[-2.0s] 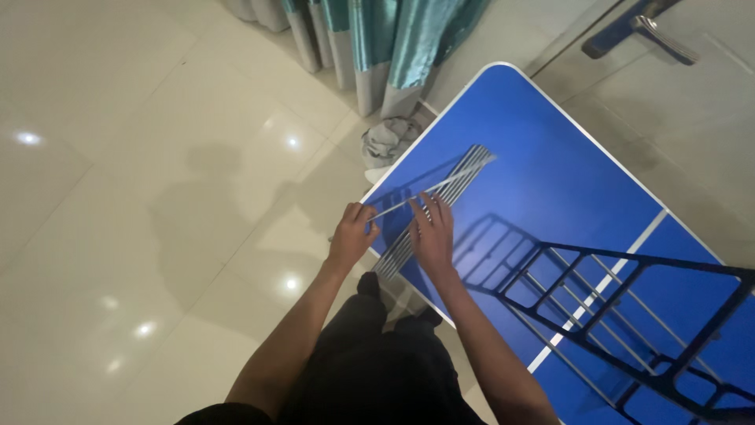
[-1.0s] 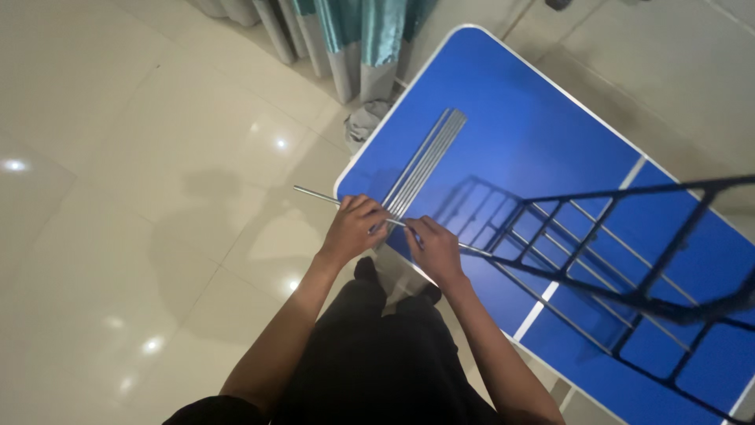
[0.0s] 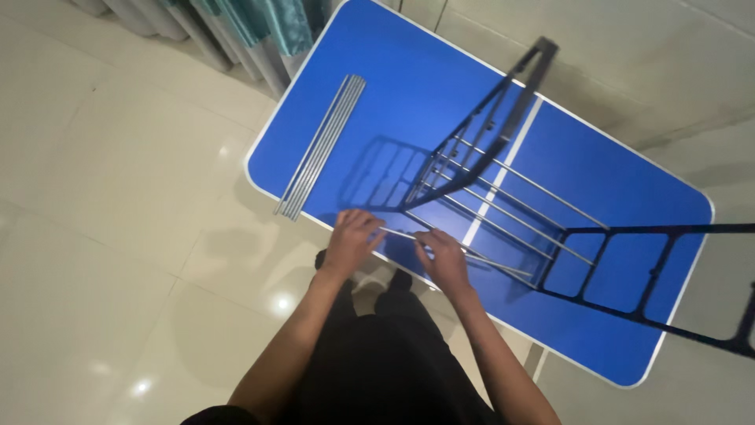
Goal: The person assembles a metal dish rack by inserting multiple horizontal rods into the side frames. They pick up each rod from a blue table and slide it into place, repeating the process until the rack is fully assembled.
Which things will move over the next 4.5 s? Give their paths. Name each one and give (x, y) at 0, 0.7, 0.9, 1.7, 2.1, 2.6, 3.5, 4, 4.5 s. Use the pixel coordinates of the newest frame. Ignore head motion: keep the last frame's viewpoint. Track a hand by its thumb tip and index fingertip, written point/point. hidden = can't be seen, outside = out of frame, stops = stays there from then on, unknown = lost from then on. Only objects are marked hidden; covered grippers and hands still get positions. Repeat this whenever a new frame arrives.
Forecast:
silver metal rod: (436, 246) (486, 251) (487, 251) (494, 256) (482, 249) (483, 244) (485, 241) (483, 240) (484, 251)
left hand: (382, 234)/(381, 224) (420, 214)/(416, 191) (419, 211)/(417, 196) (419, 223)/(413, 207) (494, 249)/(496, 240) (552, 280)/(559, 269) (551, 269)/(565, 270) (550, 272)/(561, 269) (546, 264)/(556, 247)
right hand: (416, 244)/(415, 237) (459, 230)/(455, 219) (458, 230)/(452, 217) (457, 231)/(457, 213) (507, 267)/(512, 254) (589, 302)/(595, 308) (598, 291)/(601, 284) (589, 292)/(593, 287) (555, 273)/(571, 259)

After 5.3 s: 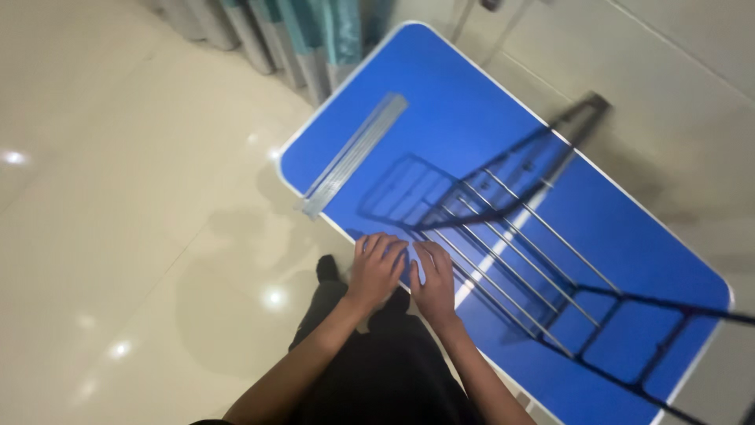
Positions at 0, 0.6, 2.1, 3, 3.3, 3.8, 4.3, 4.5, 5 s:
silver metal rod: (346, 153) (346, 153) (301, 171) (275, 197) (294, 208) (357, 234) (448, 251) (475, 255) (531, 267)
left hand: (403, 257)/(405, 242) (315, 216)/(315, 202) (277, 197)/(276, 187) (277, 206)/(274, 195) (285, 214)/(279, 203) (341, 231)/(329, 218) (389, 234)/(380, 222) (409, 238)/(403, 224) (428, 245)/(426, 231)
right hand: (413, 262)/(415, 244) (337, 219)/(338, 201) (305, 190)/(301, 169) (288, 206)/(290, 197) (306, 216)/(309, 210) (365, 241)/(366, 233) (429, 249)/(430, 241) (439, 249)/(441, 239) (453, 249)/(452, 238)

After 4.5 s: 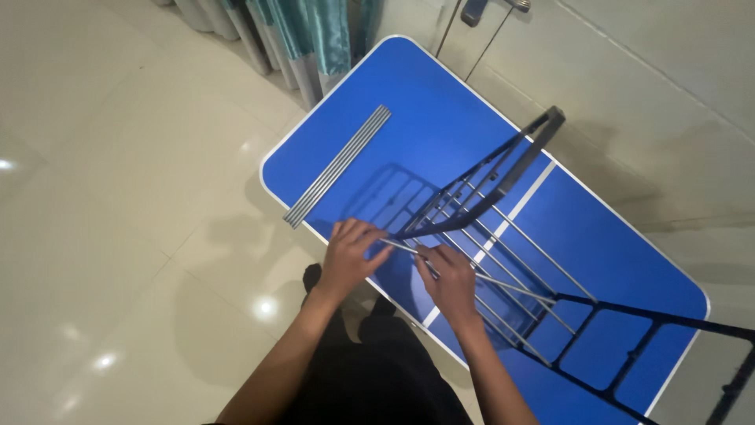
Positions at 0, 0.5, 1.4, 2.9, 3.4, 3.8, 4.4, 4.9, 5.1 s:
silver metal rod: (451, 264) (499, 274) (588, 273) (607, 278) (630, 253) stops
left hand: (389, 248)/(383, 234) (407, 255)/(405, 241) (456, 183)/(461, 176) (485, 196)/(493, 180) (464, 203)/(477, 185) (449, 222)/(464, 207) (457, 268)/(459, 259) (528, 332)/(549, 309) (542, 352)/(565, 331)
right hand: (418, 258)/(419, 249) (431, 258)/(430, 248) (515, 242)/(519, 231) (519, 226)/(527, 208) (494, 236)/(511, 214) (483, 255)/(500, 238) (493, 289)/(521, 274) (542, 337)/(574, 332) (556, 360)/(590, 354)

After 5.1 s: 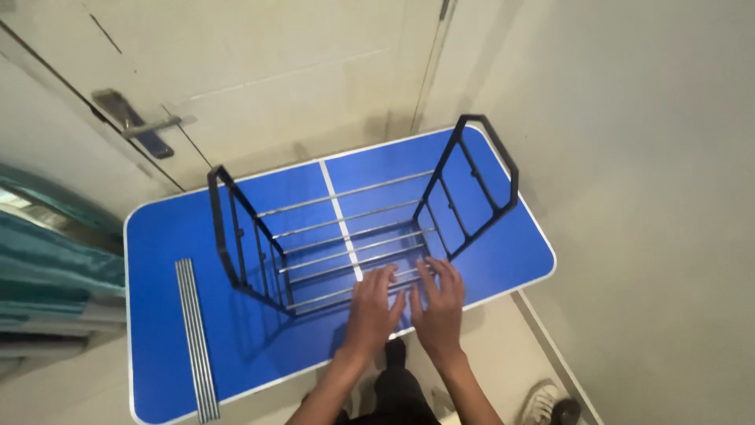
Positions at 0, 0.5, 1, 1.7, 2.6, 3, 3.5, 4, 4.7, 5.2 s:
left hand: (403, 293)/(396, 267) (424, 253)/(416, 232) (432, 192)/(427, 173) (427, 181)/(428, 178) (431, 189)/(436, 182) (446, 197)/(439, 180) (457, 219)/(447, 196) (446, 273)/(438, 248) (314, 349)/(304, 331) (217, 399)/(206, 389)
right hand: (415, 286)/(421, 261) (484, 262)/(480, 254) (458, 191)/(462, 178) (447, 179)/(450, 177) (447, 190)/(449, 186) (457, 191)/(456, 176) (481, 210)/(479, 191) (472, 264)/(481, 246) (335, 335)/(332, 314) (230, 397)/(223, 377)

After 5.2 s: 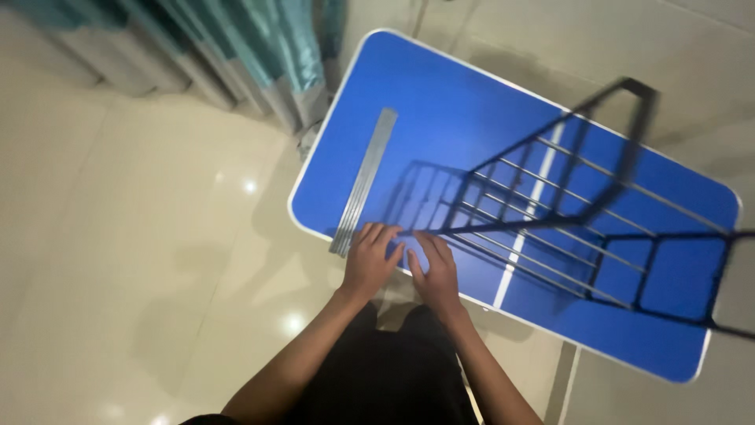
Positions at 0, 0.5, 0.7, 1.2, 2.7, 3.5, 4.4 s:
silver metal rod: hidden (349, 173) (349, 173) (337, 174) (341, 224) (477, 250) (612, 236)
left hand: (402, 245)/(400, 230) (345, 218)/(342, 208) (339, 218)/(331, 205) (328, 217)/(325, 209) (324, 231)/(321, 223) (408, 238)/(403, 229) (462, 186)/(459, 181)
right hand: (409, 252)/(415, 232) (363, 223)/(364, 202) (360, 220)/(361, 200) (358, 215)/(358, 198) (343, 229)/(343, 223) (471, 255)/(471, 246) (549, 210)/(548, 199)

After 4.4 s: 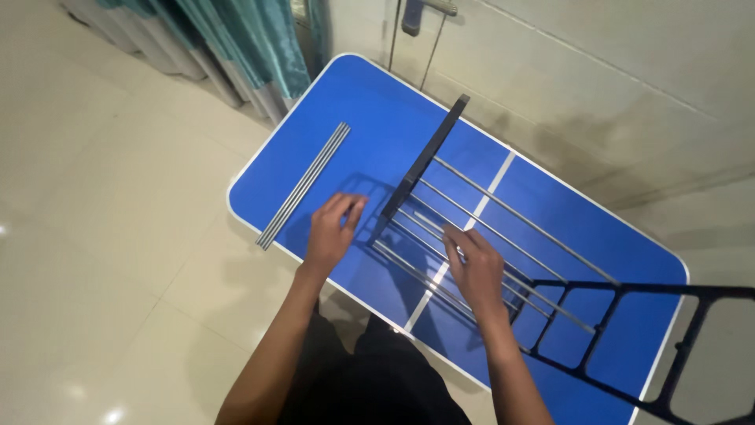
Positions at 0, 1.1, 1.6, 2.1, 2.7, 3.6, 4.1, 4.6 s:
silver metal rod: (501, 273) (487, 260) (477, 248) (477, 248) (477, 248) (448, 247) (472, 256) (479, 258)
left hand: (362, 203)/(363, 199) (391, 189)/(388, 193) (362, 196)/(361, 189) (374, 228)/(372, 222) (478, 277)/(479, 268) (515, 303)/(527, 294) (547, 311)/(561, 307) (567, 314)/(576, 309)
right hand: (444, 239)/(445, 229) (422, 218)/(421, 207) (436, 224)/(439, 204) (435, 247)/(444, 224) (487, 291)/(501, 271) (572, 363)/(573, 358) (582, 335)/(601, 315) (585, 332)/(598, 312)

